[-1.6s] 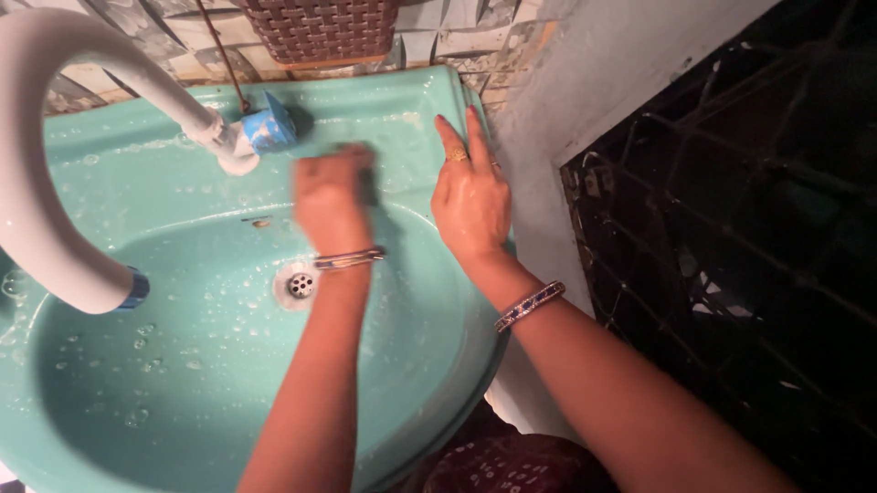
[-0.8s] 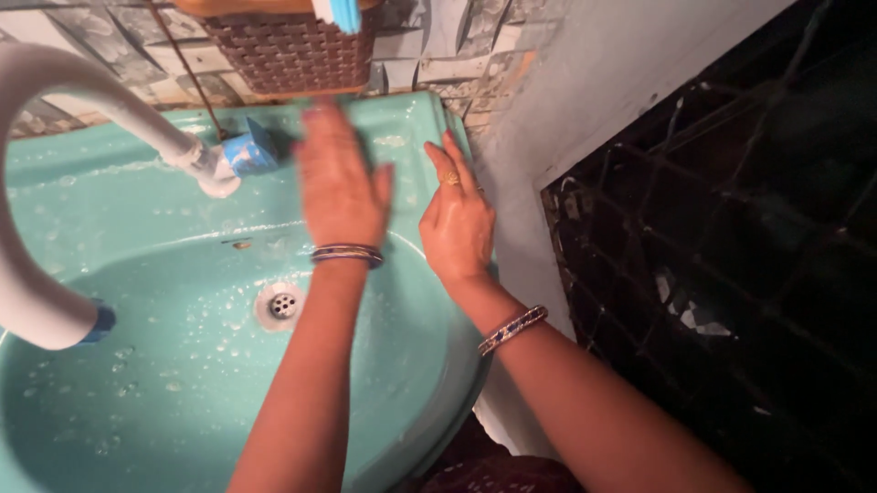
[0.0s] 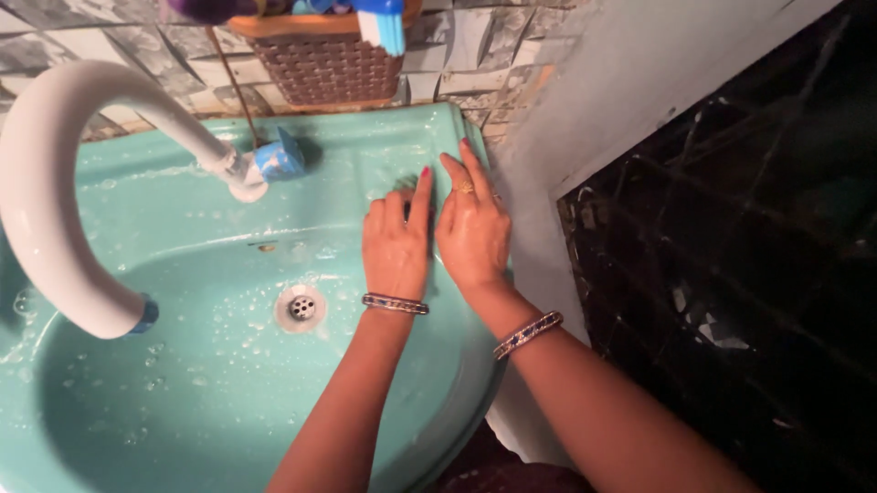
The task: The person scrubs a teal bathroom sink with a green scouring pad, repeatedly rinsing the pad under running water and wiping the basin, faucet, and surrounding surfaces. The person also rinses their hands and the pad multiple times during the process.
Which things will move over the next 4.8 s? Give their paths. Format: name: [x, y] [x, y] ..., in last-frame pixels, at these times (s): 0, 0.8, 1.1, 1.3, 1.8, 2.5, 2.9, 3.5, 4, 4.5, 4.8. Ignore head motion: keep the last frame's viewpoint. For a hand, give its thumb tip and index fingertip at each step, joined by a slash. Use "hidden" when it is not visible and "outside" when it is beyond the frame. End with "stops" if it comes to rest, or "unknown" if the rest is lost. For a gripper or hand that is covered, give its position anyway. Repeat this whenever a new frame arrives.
green scouring pad: [404, 190] [348, 260] [107, 320] [264, 285] hidden hidden hidden [425, 340] hidden hidden hidden
left hand: [415, 213]/[417, 172] [347, 262]/[330, 252] [157, 290]/[152, 300] [268, 285]/[258, 287] [239, 299]/[236, 295] [195, 334]/[194, 323] [355, 346]/[347, 333] [403, 354]/[393, 341] [292, 397]/[284, 386] [244, 453]/[241, 433] [339, 459]/[336, 448]
right hand: [454, 193]/[446, 156] [323, 241]/[292, 190] [317, 249]/[281, 188] [321, 250]/[285, 186] [317, 251]/[282, 187] [315, 250]/[281, 187] [313, 247]/[277, 183] [314, 246]/[279, 182] [320, 252]/[287, 190] [408, 354]/[394, 320] [376, 423]/[400, 430]

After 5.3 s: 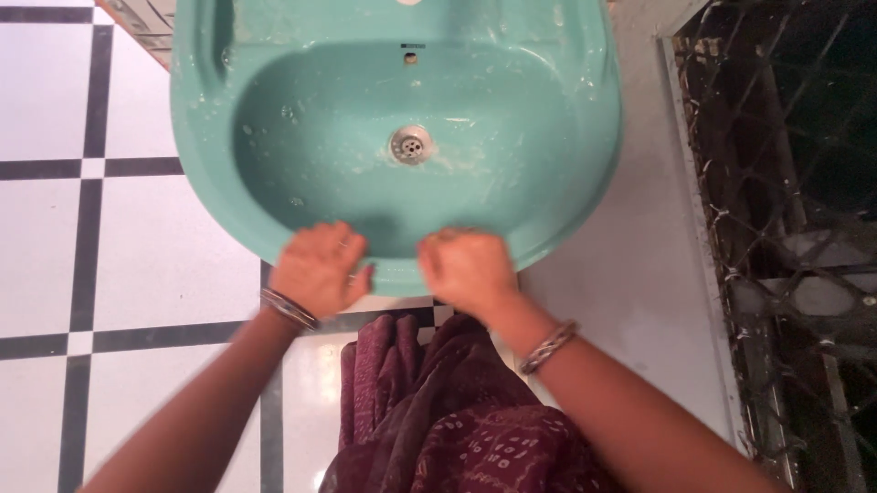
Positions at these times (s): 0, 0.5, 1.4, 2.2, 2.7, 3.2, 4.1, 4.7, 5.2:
green scouring pad: hidden hidden hidden [448, 85] [425, 44] [369, 54] outside outside outside
left hand: [367, 265]/[355, 248] [443, 236]/[433, 242] [491, 217]/[468, 196] [449, 67]/[471, 73] [410, 10]/[420, 20] [356, 29]/[363, 20] outside outside outside
right hand: [423, 246]/[435, 252] [462, 241]/[465, 234] [484, 181]/[466, 151] outside outside outside outside outside outside

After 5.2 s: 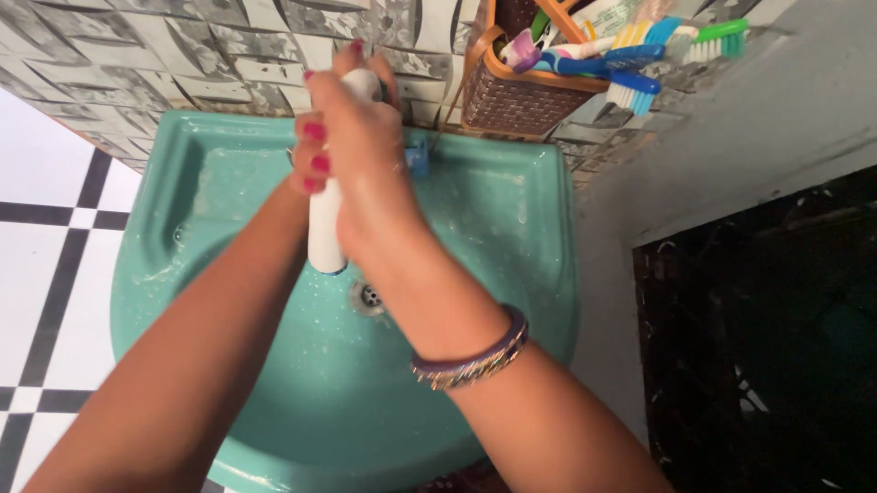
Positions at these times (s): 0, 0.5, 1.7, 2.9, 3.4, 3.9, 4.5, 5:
green scouring pad: [383, 149] [371, 175] hidden hidden hidden hidden hidden hidden
left hand: [371, 75]/[367, 97] [383, 195]/[368, 164] [315, 177]/[310, 157] [324, 205]/[295, 163] [494, 248]/[483, 196] [525, 224]/[538, 187] [523, 180]/[492, 136] [520, 196]/[487, 145]
right hand: [319, 71]/[324, 102] [321, 248]/[335, 210] [403, 232]/[413, 173] [410, 233]/[405, 173] [521, 224]/[519, 189] [553, 201]/[558, 159] [556, 192]/[570, 151] [557, 192]/[582, 152]

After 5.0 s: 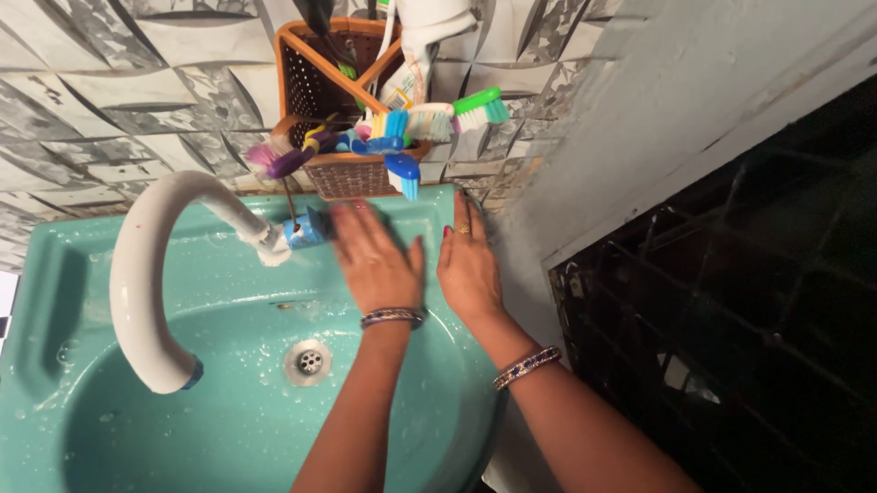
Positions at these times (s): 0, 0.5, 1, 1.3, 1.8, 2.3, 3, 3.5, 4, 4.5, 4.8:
green scouring pad: hidden [366, 279] [230, 218] [230, 239] [252, 245] [63, 238] [102, 236] [66, 260] [142, 216] [193, 186] hidden
left hand: [416, 244]/[370, 203] [346, 306]/[363, 288] [252, 222]/[231, 217] [261, 221]/[244, 214] [269, 260]/[247, 239] [83, 294]/[98, 234] [189, 308]/[196, 273] [155, 360]/[175, 320] [146, 237]/[218, 221] [186, 192]/[217, 192] [249, 224]/[253, 204]
right hand: [448, 234]/[462, 192] [436, 263]/[442, 210] [316, 255]/[323, 202] [301, 237]/[291, 210] [291, 260]/[305, 209] [193, 239]/[150, 236] [206, 288]/[140, 310] [229, 276]/[164, 289] [162, 269]/[166, 272] [85, 301]/[125, 285] [105, 298]/[138, 279]

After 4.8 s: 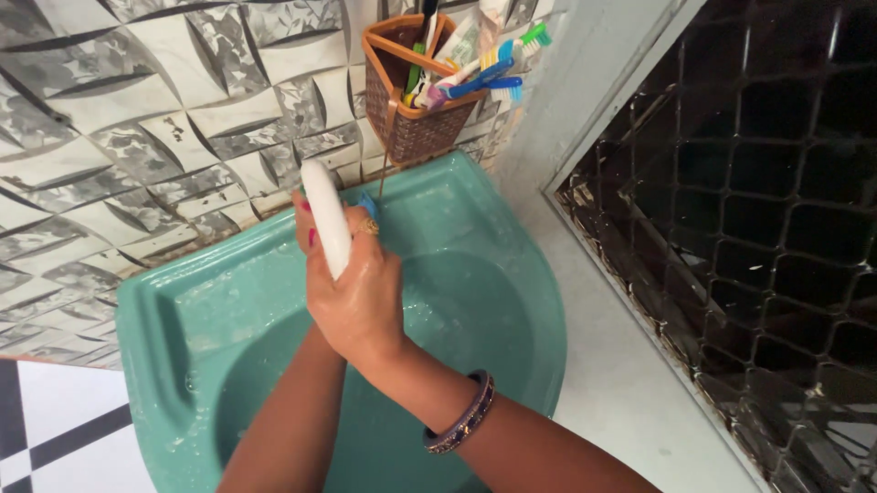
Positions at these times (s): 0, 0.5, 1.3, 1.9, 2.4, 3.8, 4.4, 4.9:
green scouring pad: hidden hidden [362, 346] [363, 343] [354, 328] hidden hidden hidden
blue tap handle: [366, 204] [366, 204] [361, 213] [366, 225] stops
left hand: [332, 212]/[325, 199] [310, 309]/[258, 282] [351, 318]/[365, 311] [355, 313]/[373, 312] [346, 294]/[344, 288] [407, 274]/[384, 277] [286, 152]/[324, 181] [326, 269]/[314, 253]
right hand: [314, 241]/[330, 224] [316, 262]/[329, 240] [370, 230]/[365, 193] [385, 273]/[371, 252] [369, 284]/[340, 286] [311, 266]/[280, 277] [310, 251]/[329, 236] [316, 298]/[317, 301]

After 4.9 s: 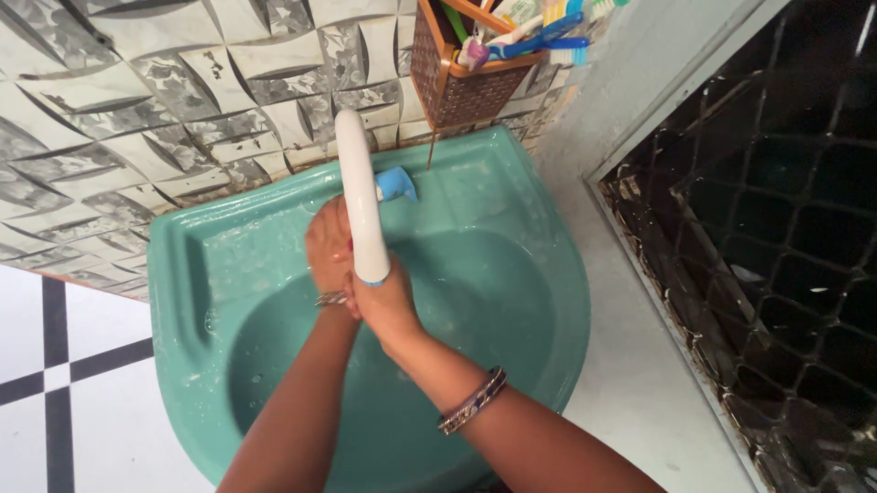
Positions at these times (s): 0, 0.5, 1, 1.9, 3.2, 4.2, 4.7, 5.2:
green scouring pad: hidden hidden hidden hidden [475, 302] [327, 290] hidden hidden
left hand: [354, 225]/[344, 207] [355, 243]/[330, 225] [307, 235]/[265, 231] [481, 303]/[444, 287] [467, 303]/[466, 296] [339, 279]/[325, 276] [391, 239]/[383, 220] [345, 234]/[332, 224]
right hand: [341, 252]/[342, 255] [356, 231]/[331, 223] [408, 185]/[407, 208] [452, 244]/[403, 230] [429, 244]/[396, 211] [428, 237]/[395, 217] [425, 237]/[397, 210] [428, 238]/[401, 200]

